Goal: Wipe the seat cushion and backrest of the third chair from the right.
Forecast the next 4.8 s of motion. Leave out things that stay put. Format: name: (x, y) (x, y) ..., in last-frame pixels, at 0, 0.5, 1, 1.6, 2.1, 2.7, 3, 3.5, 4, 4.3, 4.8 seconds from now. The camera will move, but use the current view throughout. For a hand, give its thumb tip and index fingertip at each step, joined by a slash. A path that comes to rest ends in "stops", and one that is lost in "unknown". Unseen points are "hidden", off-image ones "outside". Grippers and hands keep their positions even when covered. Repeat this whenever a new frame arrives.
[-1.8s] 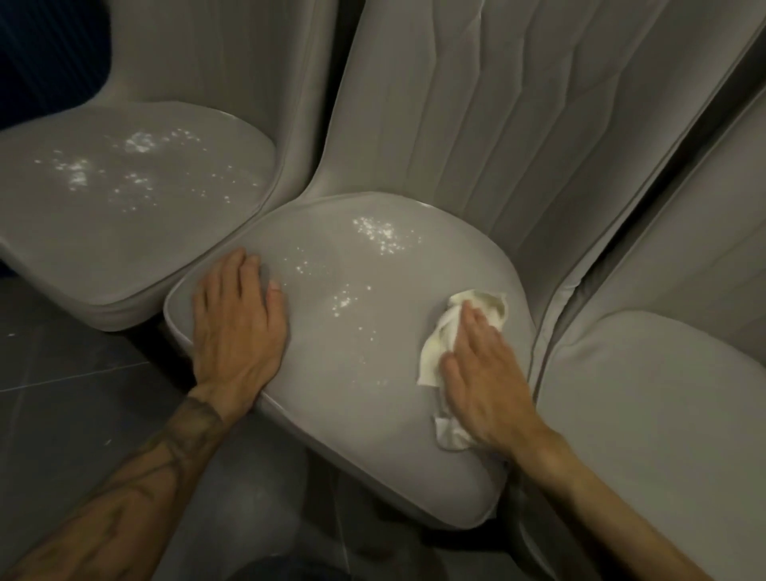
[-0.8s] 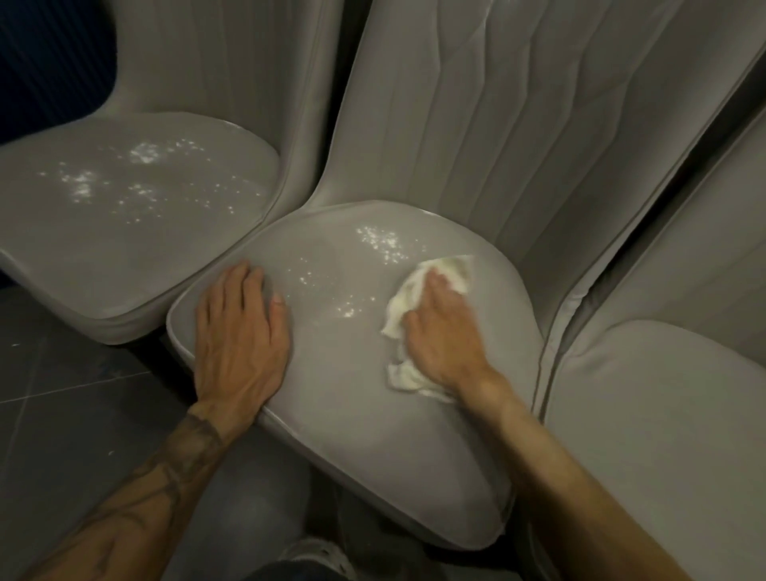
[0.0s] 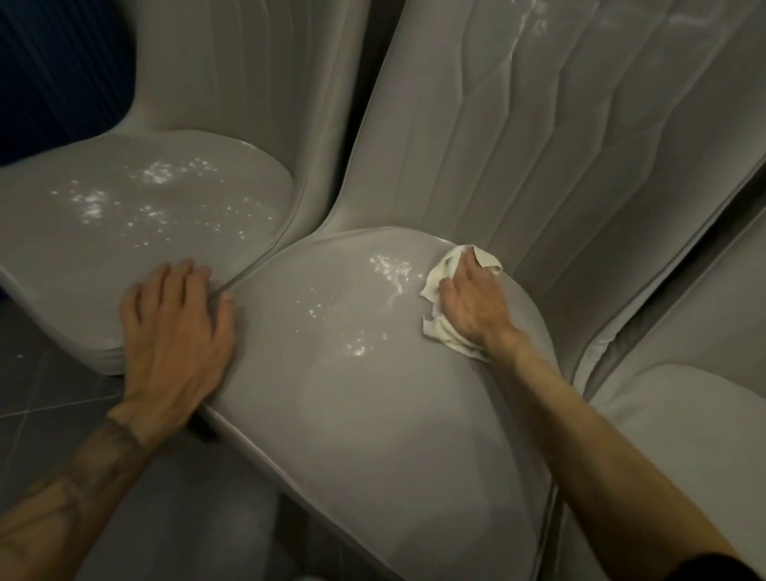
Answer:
white cleaning cloth: (457, 300) (408, 286) (368, 284) (323, 308) (294, 315) (253, 340) (333, 337) (374, 397) (205, 374) (198, 376) (233, 415)
left hand: (221, 297)/(198, 277) (220, 296)/(199, 272) (219, 296)/(202, 272) (214, 296)/(200, 274) (200, 292)/(196, 273) (165, 298)/(156, 272) (167, 299)/(156, 268) (169, 299)/(156, 270) (173, 301)/(160, 268) (169, 300)/(158, 266) (164, 300)/(155, 269)
right hand: (443, 279)/(459, 254) (394, 268)/(409, 240) (353, 269)/(364, 238) (312, 292)/(314, 251) (277, 297)/(285, 256) (237, 335)/(239, 288) (321, 320)/(321, 285) (362, 377)/(370, 340) (183, 360)/(191, 306) (172, 368)/(188, 305) (208, 402)/(231, 341)

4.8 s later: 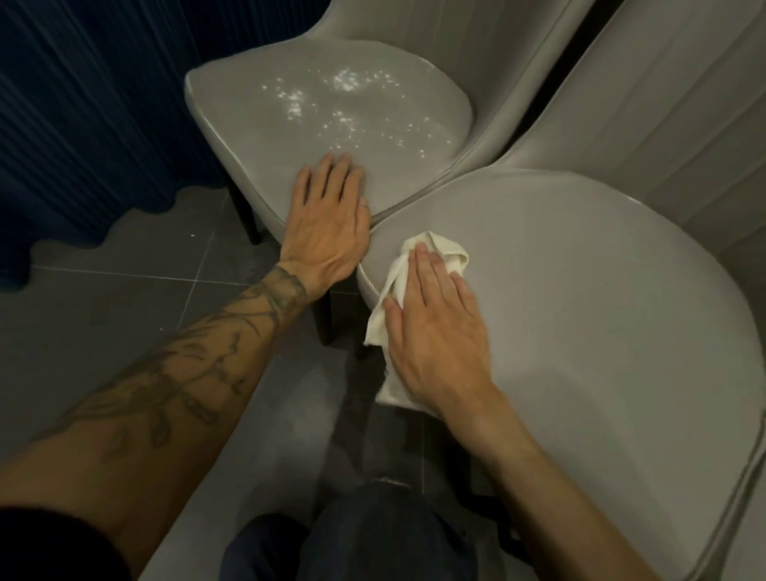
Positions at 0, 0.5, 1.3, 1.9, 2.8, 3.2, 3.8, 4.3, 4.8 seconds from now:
white cleaning cloth: (410, 319) (540, 428) (707, 511) (603, 237) (529, 203) (508, 204) (562, 219) (684, 328) outside
left hand: (360, 201)/(350, 171) (365, 204)/(353, 170) (370, 199)/(358, 169) (462, 171)/(449, 152) (464, 169)/(449, 150) (465, 170)/(449, 153) (465, 168)/(452, 149) (459, 169)/(449, 145) (531, 129)/(529, 88)
right hand: (394, 300)/(417, 252) (524, 433)/(550, 377) (709, 476)/(701, 420) (621, 202)/(642, 193) (547, 174)/(565, 175) (517, 178)/(543, 168) (584, 196)/(600, 184) (712, 298)/(716, 288) outside

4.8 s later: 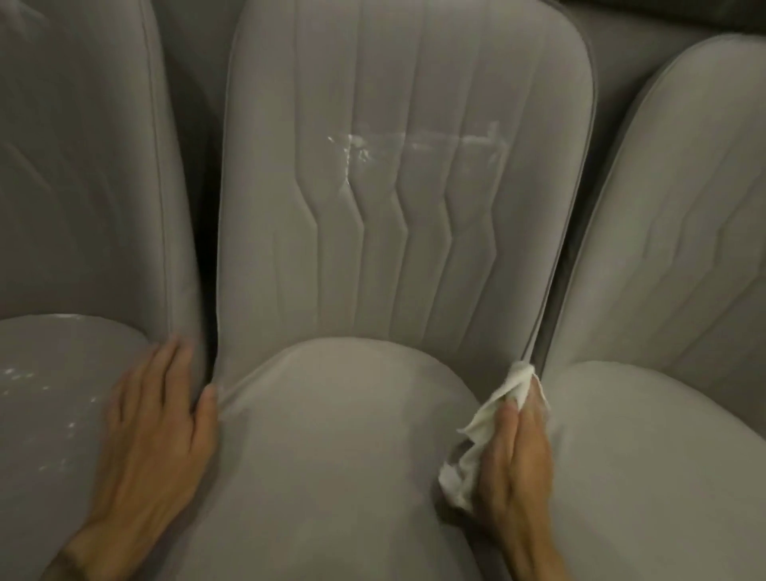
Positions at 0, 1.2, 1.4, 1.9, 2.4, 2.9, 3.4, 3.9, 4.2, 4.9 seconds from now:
white cleaning cloth: (493, 437) (480, 118) (456, 172) (468, 151) (467, 168) (447, 242) (436, 258) (444, 214) (422, 253) (424, 92)
left hand: (205, 387)/(181, 345) (268, 206)/(227, 143) stops
right hand: (511, 404)/(515, 369) (449, 101)/(499, 43) (433, 166)/(457, 106) (438, 159)/(466, 79) (445, 159)/(467, 90) (422, 230)/(427, 179) (419, 249)/(428, 208) (418, 203)/(460, 162) (399, 243)/(423, 201) (403, 57)/(446, 14)

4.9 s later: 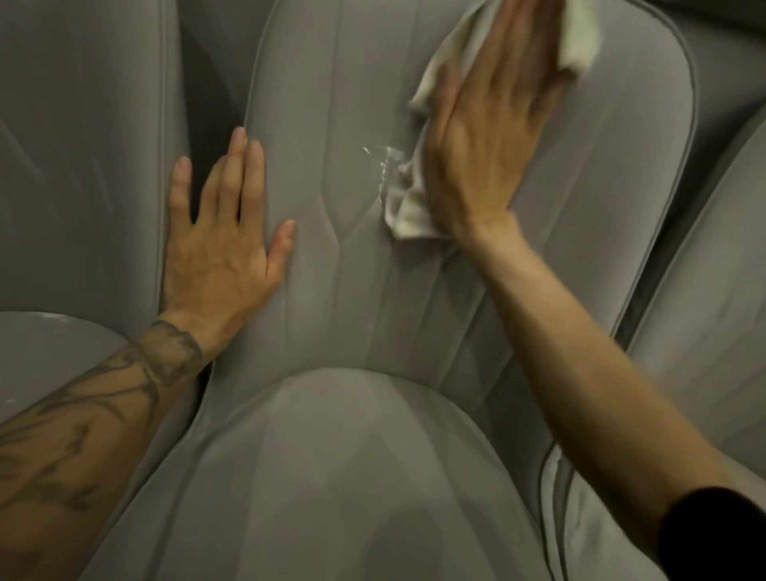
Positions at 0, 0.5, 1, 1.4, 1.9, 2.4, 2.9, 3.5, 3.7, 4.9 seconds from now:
white cleaning cloth: (485, 102) (451, 118) (396, 178) (397, 100) (366, 114) (322, 171) (323, 197) (403, 156) (351, 303) (211, 389)
left hand: (285, 219)/(244, 144) (285, 219)/(245, 146) (287, 219)/(247, 145) (285, 217)/(246, 144) (286, 217)/(248, 146) (273, 214)/(247, 147) (276, 219)/(248, 146) (281, 223)/(247, 146) (265, 253)/(238, 180) (86, 514)/(97, 477)
right hand: (466, 58)/(524, 10) (423, 97)/(466, 37) (366, 162)/(408, 102) (367, 62)/outside (333, 94)/(366, 26) (295, 155)/(308, 84) (301, 178)/(296, 110) (378, 138)/(397, 60) (336, 302)/(334, 252) (192, 401)/(175, 364)

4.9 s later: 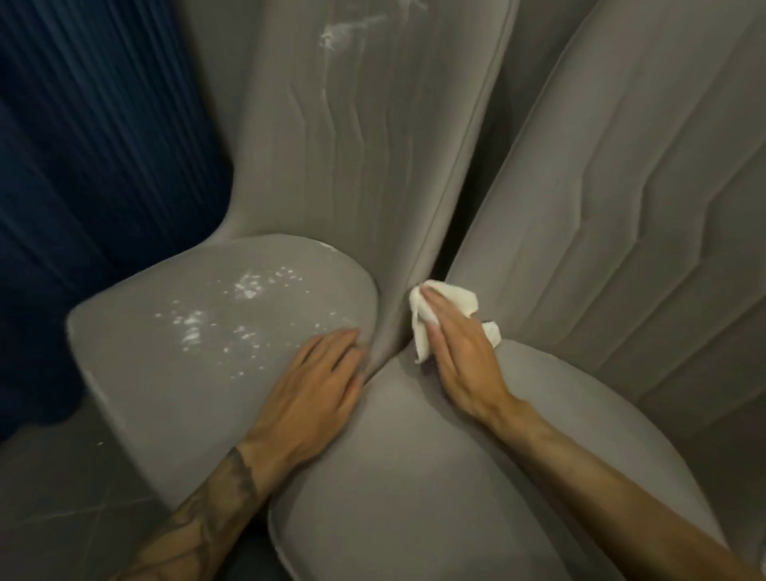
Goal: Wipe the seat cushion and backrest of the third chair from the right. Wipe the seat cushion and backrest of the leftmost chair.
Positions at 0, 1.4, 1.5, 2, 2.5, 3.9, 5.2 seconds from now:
white cleaning cloth: (445, 319) (334, 332) (336, 321) (285, 336) (172, 397) (241, 310) (264, 297)
left hand: (355, 372)/(358, 353) (157, 323)/(165, 309) (143, 309)/(148, 300) (132, 291)/(138, 284) (131, 293)/(138, 282) (136, 288)/(145, 281) (125, 265)/(145, 256)
right hand: (433, 322)/(423, 293) (314, 311)/(323, 286) (325, 295)/(341, 272) (268, 307)/(293, 280) (163, 369)/(199, 338) (237, 282)/(261, 258) (253, 274)/(282, 254)

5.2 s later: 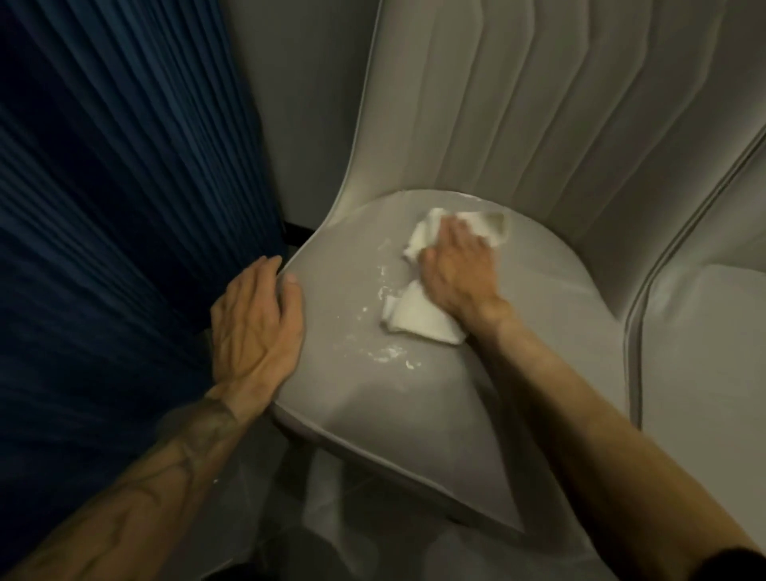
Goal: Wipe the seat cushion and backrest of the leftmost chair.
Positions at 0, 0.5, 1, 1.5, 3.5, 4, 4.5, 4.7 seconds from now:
white cleaning cloth: (440, 276) (394, 287) (340, 357) (346, 398) hidden (325, 402) (373, 412) (312, 384)
left hand: (285, 279)/(274, 257) (276, 283)/(272, 265) (266, 286)/(268, 274) (267, 289)/(268, 275) (223, 304)/(252, 308) (253, 305)/(268, 301) (265, 309)/(265, 294) (267, 310)/(259, 290)
right hand: (425, 251)/(443, 217) (376, 260)/(388, 218) (313, 325)/(312, 277) (334, 376)/(337, 317) unknown

